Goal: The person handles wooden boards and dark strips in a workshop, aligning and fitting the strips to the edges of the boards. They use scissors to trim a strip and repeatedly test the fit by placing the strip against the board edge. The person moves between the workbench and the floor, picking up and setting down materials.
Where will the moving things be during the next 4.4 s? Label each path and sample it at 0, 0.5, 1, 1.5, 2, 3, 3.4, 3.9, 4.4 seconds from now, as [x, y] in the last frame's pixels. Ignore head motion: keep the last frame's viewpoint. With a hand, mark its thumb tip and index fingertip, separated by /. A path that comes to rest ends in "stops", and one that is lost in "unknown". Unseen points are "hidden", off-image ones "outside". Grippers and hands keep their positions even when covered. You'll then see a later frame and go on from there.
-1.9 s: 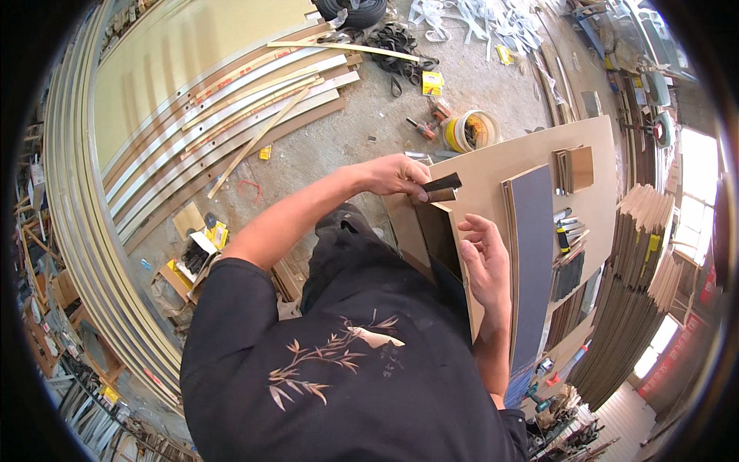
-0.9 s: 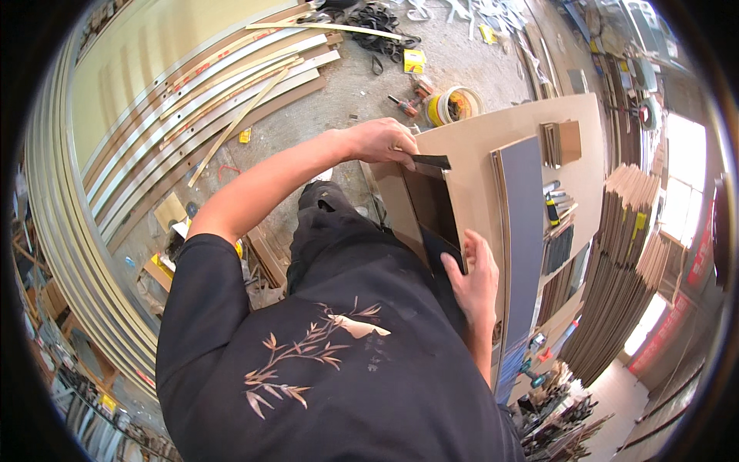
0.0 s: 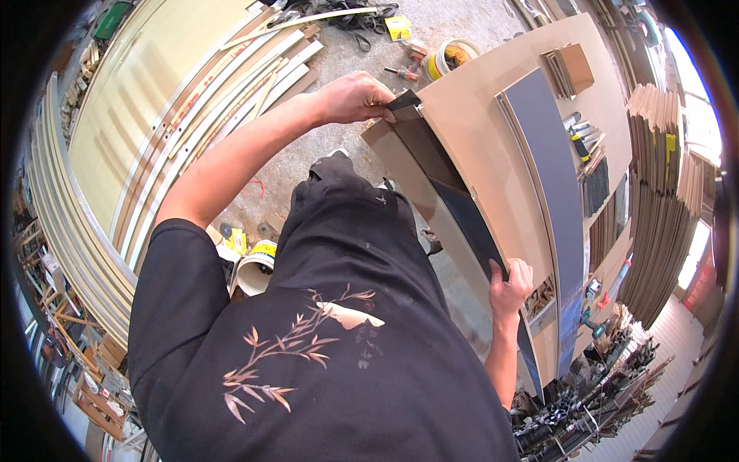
black and copper trim strip: [401, 104] [397, 88] [398, 91] [368, 87] [370, 76] [388, 57] stops
left hand: [389, 119]/[399, 111] [379, 105]/[386, 98] [380, 106]/[387, 98] [366, 105]/[368, 99] [370, 101]/[379, 98] [382, 97]/[390, 90] [384, 97]/[390, 92] [383, 87]/[391, 84] [383, 88]/[390, 84]
right hand: [494, 262]/[503, 263] [493, 253]/[503, 251] [451, 239]/[459, 228] [332, 173]/[333, 167] [361, 107]/[356, 103] [385, 102]/[381, 99] stops

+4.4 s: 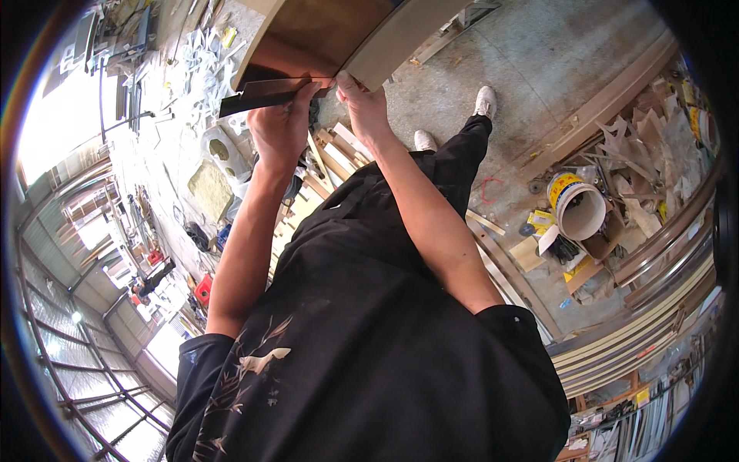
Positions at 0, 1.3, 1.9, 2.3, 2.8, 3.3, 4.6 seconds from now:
black and copper trim strip: [273, 96] [271, 81] [269, 79] [266, 75] [265, 74] [266, 72] [275, 73]

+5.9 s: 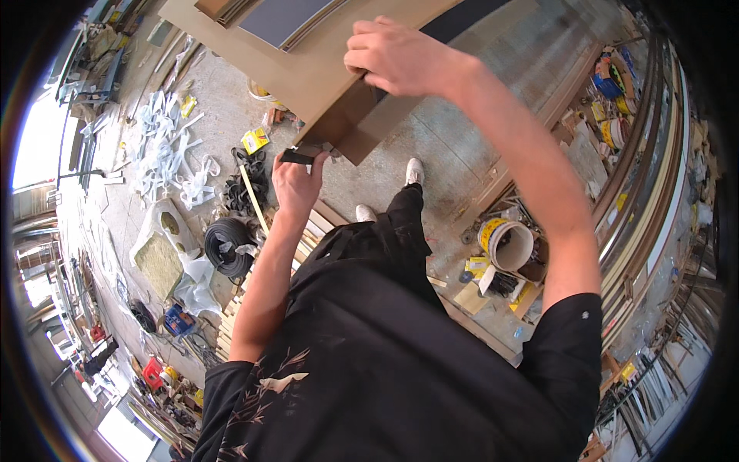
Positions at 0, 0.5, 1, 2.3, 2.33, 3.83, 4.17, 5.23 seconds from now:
black and copper trim strip: [301, 156] [305, 154] [316, 200] [291, 70] [291, 70] [291, 70] [291, 70] [269, 106]
left hand: [325, 153]/[318, 153] [326, 151]/[319, 151] [319, 191]/[315, 178] [358, 166]/[341, 148] [359, 165]/[341, 148] [350, 166]/[329, 140] [318, 151]/[286, 107] [265, 109]/[263, 116]
right hand: [372, 78]/[363, 70] [373, 77]/[372, 67] [405, 95]/[391, 85] [420, 100]/[389, 97] [420, 99]/[388, 97] [411, 89]/[392, 83] [406, 114]/[365, 79] [416, 22]/outside

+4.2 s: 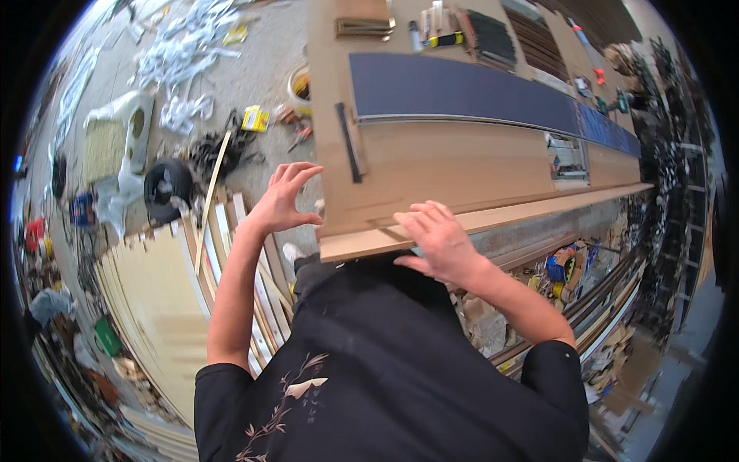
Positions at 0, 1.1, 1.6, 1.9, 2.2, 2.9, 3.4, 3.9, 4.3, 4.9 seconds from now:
black and copper trim strip: [350, 142] [303, 137] [377, 68] [570, 138] [590, 147] [629, 149] [655, 186] [652, 199] [650, 216] [651, 225]
red-handled scissors: hidden hidden [609, 116] [609, 116] [609, 116] [604, 108] [598, 100] [653, 195] [649, 221] [645, 234]
left hand: [317, 223]/[322, 168] [296, 131]/[290, 134] [371, 45]/[362, 56] [559, 131]/[554, 136] [580, 143]/[575, 148] [615, 150]/[612, 148] [645, 181]/[639, 175] [647, 197]/[645, 194] [647, 215]/[645, 218] [647, 226]/[644, 229]
right hand: [402, 261]/[399, 218] [467, 206]/[485, 179] [554, 224]/[557, 222] [597, 248]/[594, 253] [619, 218]/[618, 225] [603, 113]/[604, 112] [593, 98]/[593, 95] [646, 189]/[646, 182] [645, 226]/[643, 217] [643, 236]/[642, 229]

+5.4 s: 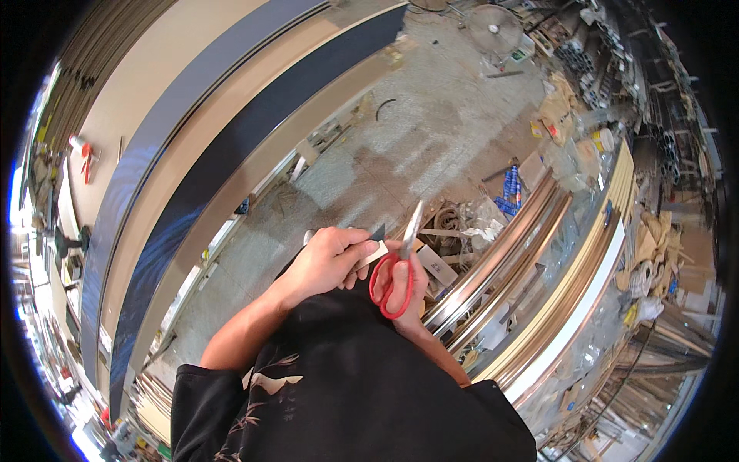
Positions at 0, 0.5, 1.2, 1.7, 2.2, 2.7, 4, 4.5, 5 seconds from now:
black and copper trim strip: [367, 248] [375, 233] [338, 199] [337, 221] [339, 208] [329, 196] [349, 223] [352, 222] [381, 213]
red-handled scissors: [400, 263] [406, 253] [376, 231] [361, 219] [375, 204] [392, 214] [394, 256] [386, 260] [433, 236]
left hand: [375, 243]/[365, 267] [381, 230]/[367, 249] [340, 164]/[350, 165] [332, 230]/[345, 238] [341, 225]/[341, 192] [333, 203]/[337, 201] [354, 230]/[353, 228] [358, 230]/[357, 227] [383, 220]/[382, 220]
right hand: [393, 263]/[388, 247] [390, 263]/[391, 236] [348, 234]/[362, 215] [347, 199]/[342, 196] [344, 198]/[364, 182] [364, 217]/[379, 193] [375, 261]/[380, 250] [367, 267]/[383, 246] [433, 222]/[427, 221]

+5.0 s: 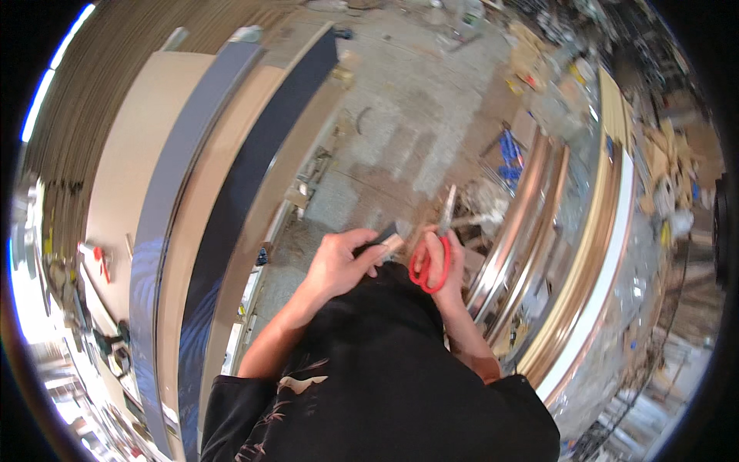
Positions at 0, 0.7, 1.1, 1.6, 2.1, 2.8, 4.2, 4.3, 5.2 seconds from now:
black and copper trim strip: [379, 243] [214, 228] [194, 220] [262, 30] [358, 51] [343, 49] [323, 43] stops
red-handled scissors: [438, 244] [237, 93] [169, 88] [169, 88] hidden hidden hidden hidden hidden
left hand: [382, 249]/[382, 247] [217, 228]/[231, 221] [173, 231]/[190, 210] [232, 27]/[258, 18] [293, 42]/[289, 61] [326, 117]/[321, 118] [429, 108]/[425, 106] [420, 107]/[417, 105] [384, 75]/[380, 76]
right hand: [431, 234]/[426, 232] [225, 100]/[232, 87] [143, 62]/[145, 54] [307, 29]/[303, 33] [362, 59]/[355, 56] [347, 59]/[344, 55] [330, 57]/[329, 56] stops

